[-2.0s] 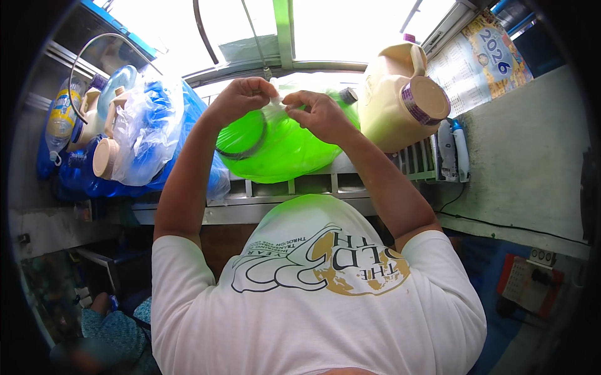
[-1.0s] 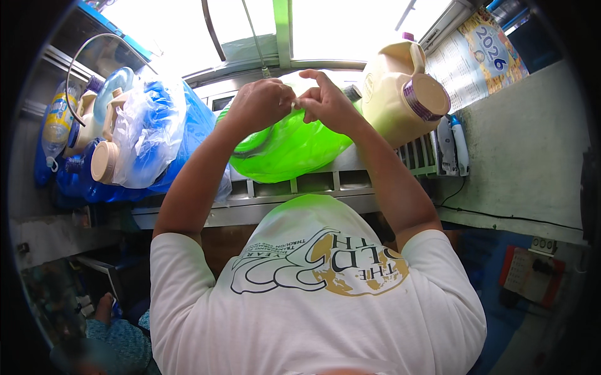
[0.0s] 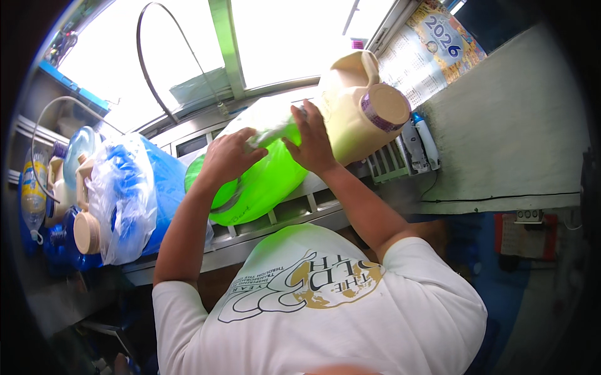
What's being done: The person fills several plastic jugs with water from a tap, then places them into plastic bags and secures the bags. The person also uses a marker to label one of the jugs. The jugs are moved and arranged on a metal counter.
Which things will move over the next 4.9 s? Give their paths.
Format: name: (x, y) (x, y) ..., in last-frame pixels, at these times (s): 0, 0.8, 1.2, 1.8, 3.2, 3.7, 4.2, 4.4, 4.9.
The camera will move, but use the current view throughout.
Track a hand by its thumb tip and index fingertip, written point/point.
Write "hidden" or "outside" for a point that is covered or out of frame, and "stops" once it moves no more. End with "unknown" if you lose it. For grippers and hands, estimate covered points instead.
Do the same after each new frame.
green plastic jug: (258, 173) (239, 165) (242, 161) (239, 162) (303, 67) (282, 36) (243, 42) (245, 42) (228, 44)
clear plastic bag: (266, 133) (219, 143) (224, 139) (222, 137) (299, 51) (282, 34) hidden hidden hidden
left hand: (266, 153)/(252, 134) (255, 231)/(230, 216) (252, 221)/(234, 208) (249, 230)/(232, 215) (296, 124)/(271, 106) (266, 139)/(243, 129) stops
right hand: (284, 138)/(294, 107) (371, 29)/(372, 29) (357, 22)/(351, 31) (366, 69)/(375, 56) (302, 18)/(312, 12) (271, 3)/outside outside outside (285, 20)/(280, 26)

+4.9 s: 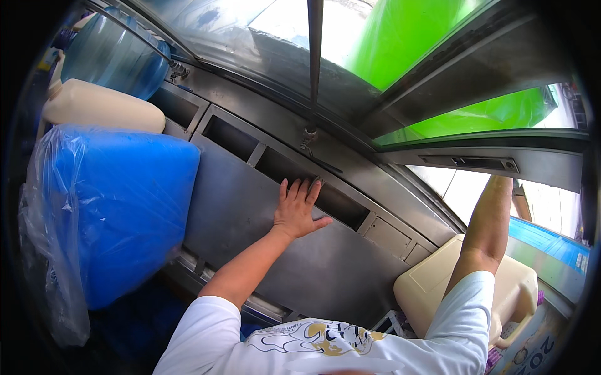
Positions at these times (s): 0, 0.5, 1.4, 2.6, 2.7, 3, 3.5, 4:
green plastic jug: (423, 47) (338, 16) outside stops
blue plastic jug: (117, 206) (117, 206) (117, 206) (217, 256) (218, 258) (221, 217) stops
clear plastic bag: (54, 220) (54, 220) (54, 220) (168, 374) outside (162, 299) (156, 301) (138, 304)
round blue jug lid: hidden hidden hidden (159, 362) (160, 367) (138, 358) stops
left hand: (328, 221)/(317, 180) (331, 221)/(318, 182) (326, 224)/(316, 183) (165, 332)/(125, 274) (166, 331)/(122, 283) (158, 286)/(149, 270) (163, 281)/(146, 253) (116, 191)/(126, 130)
right hand: (512, 116)/(497, 108) (423, 21)/(407, 30) (492, 165)/(508, 150) (224, 343)/(246, 327) (223, 345)/(241, 331) (247, 322)/(251, 311) (241, 331)/(250, 315) (223, 300)/(312, 266)

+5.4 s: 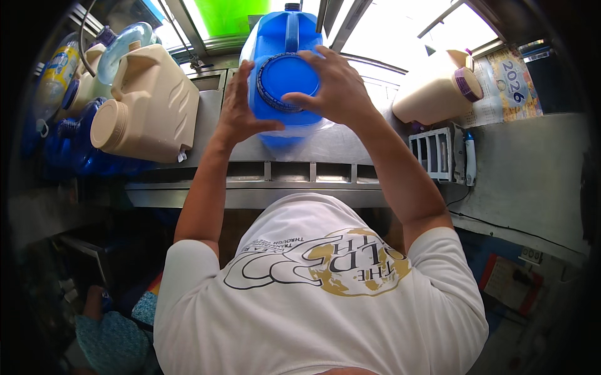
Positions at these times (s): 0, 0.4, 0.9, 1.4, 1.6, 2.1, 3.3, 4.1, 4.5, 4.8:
clear plastic bag: (291, 131) (291, 131) (341, 97) (338, 73) (337, 75) (337, 78) (333, 97) (327, 101) stops
round blue jug lid: (286, 82) (285, 82) (340, 127) stops
cream jug with purple seals: (437, 89) (437, 89) (437, 89) (437, 89) (437, 89) (437, 89) (438, 93) (417, 134) (416, 142) (416, 142)
metal-framed sliding window: (349, 25) (349, 25) (349, 25) (349, 25) (349, 25) (358, 8) hidden hidden hidden hidden
left hand: (280, 126)/(246, 64) (290, 118)/(256, 56) (293, 118)/(262, 66) (300, 129)/(259, 70) (299, 130)/(259, 71) (298, 127)/(256, 72) (286, 111)/(251, 75) (332, 168)/(306, 124) (376, 175)/(370, 156) (389, 185)/(375, 183)
right hand: (299, 97)/(311, 58) (299, 77)/(278, 51) (340, 106)/(345, 97) (318, 54)/(313, 65) (306, 47)/(304, 51) (353, 26)/(342, 17) (460, 68)/(461, 69) (441, 95)/(449, 84) (468, 166)/(478, 161) (463, 167)/(473, 161)

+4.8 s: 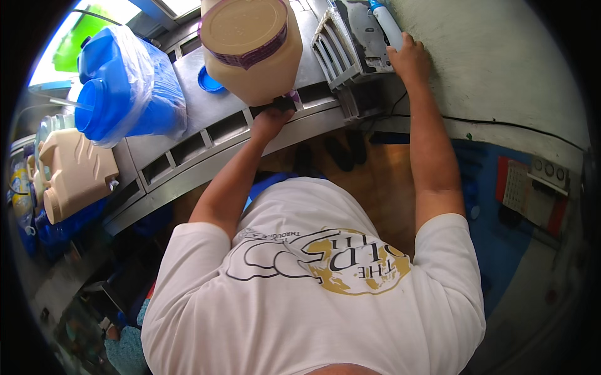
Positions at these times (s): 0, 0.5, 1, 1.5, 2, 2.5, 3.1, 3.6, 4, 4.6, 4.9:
white heat gun with blue nozzle: (388, 26) (386, 31) (414, 67) (363, 101) (340, 118) (339, 120) (332, 115) stops
left hand: (291, 112)/(280, 116) (290, 109)/(283, 110) (284, 100)/(278, 102) (278, 104)/(272, 105) (277, 99)/(274, 100) (279, 101)/(276, 100) (272, 91)/(278, 97) (273, 90)/(279, 94) stops
right hand: (391, 48)/(405, 35) (383, 49)/(400, 38) (410, 81)/(403, 75) (368, 132)/(365, 116) (347, 146)/(346, 130) (347, 149)/(346, 132) (349, 131)/(337, 121) (341, 131)/(335, 118) stops

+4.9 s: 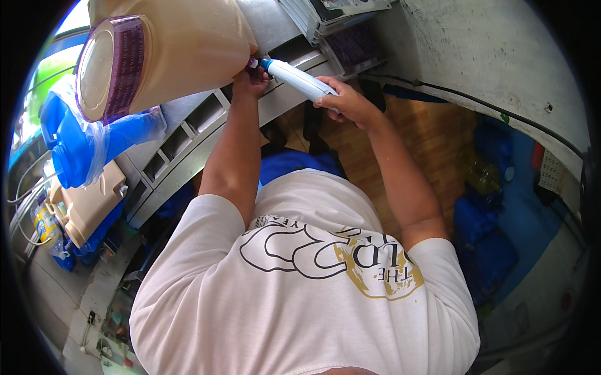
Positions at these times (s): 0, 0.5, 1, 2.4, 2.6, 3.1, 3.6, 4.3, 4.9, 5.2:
cream jug with purple seals: (167, 58) (167, 58) (167, 58) (167, 58) (167, 58) (167, 58) (165, 36) (162, 21) (170, 17) (167, 14)
white heat gun with blue nozzle: (299, 81) (298, 89) (295, 62) (257, 106) (264, 106) (267, 102) (288, 71) (289, 52) hidden hidden
left hand: (243, 60)/(250, 60) (242, 59)/(246, 60) (241, 60)/(249, 60) (243, 65)/(263, 62) (233, 84)/(246, 81) (228, 99)/(229, 87) (239, 92)/(226, 72) (79, 71)/(85, 60) unknown
right hand: (318, 102)/(312, 84) (315, 108)/(309, 91) (316, 79)/(309, 61) (263, 138)/(274, 110) (269, 137)/(278, 114) (270, 132)/(282, 109) (307, 83)/(301, 69) (318, 64)/(309, 51) unknown

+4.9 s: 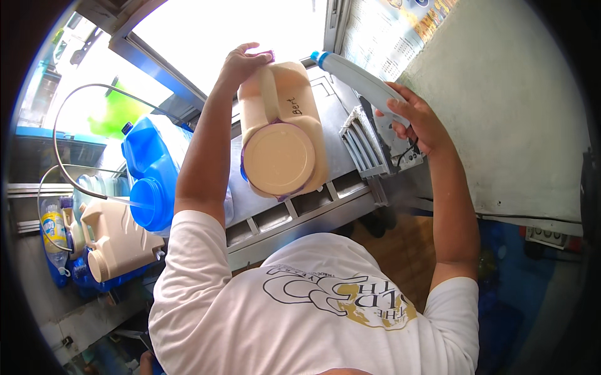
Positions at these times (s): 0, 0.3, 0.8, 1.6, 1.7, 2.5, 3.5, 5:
white heat gun with blue nozzle: (362, 82) (323, 61) (330, 66) (326, 63) (326, 63) (322, 55) (380, 92) (380, 168)
left hand: (270, 55)/(256, 46) (270, 54)/(257, 44) (252, 53)/(247, 47) (257, 61)/(256, 44) (257, 61)/(257, 45) (259, 58)/(260, 44) (283, 135)/(284, 78) (287, 183)/(299, 116)
right hand: (390, 103)/(383, 89) (350, 69)/(347, 59) (352, 75)/(353, 62) (347, 75)/(350, 62) (347, 75)/(350, 62) (341, 60)/(344, 47) (407, 122)/(405, 94) (408, 196)/(402, 163)

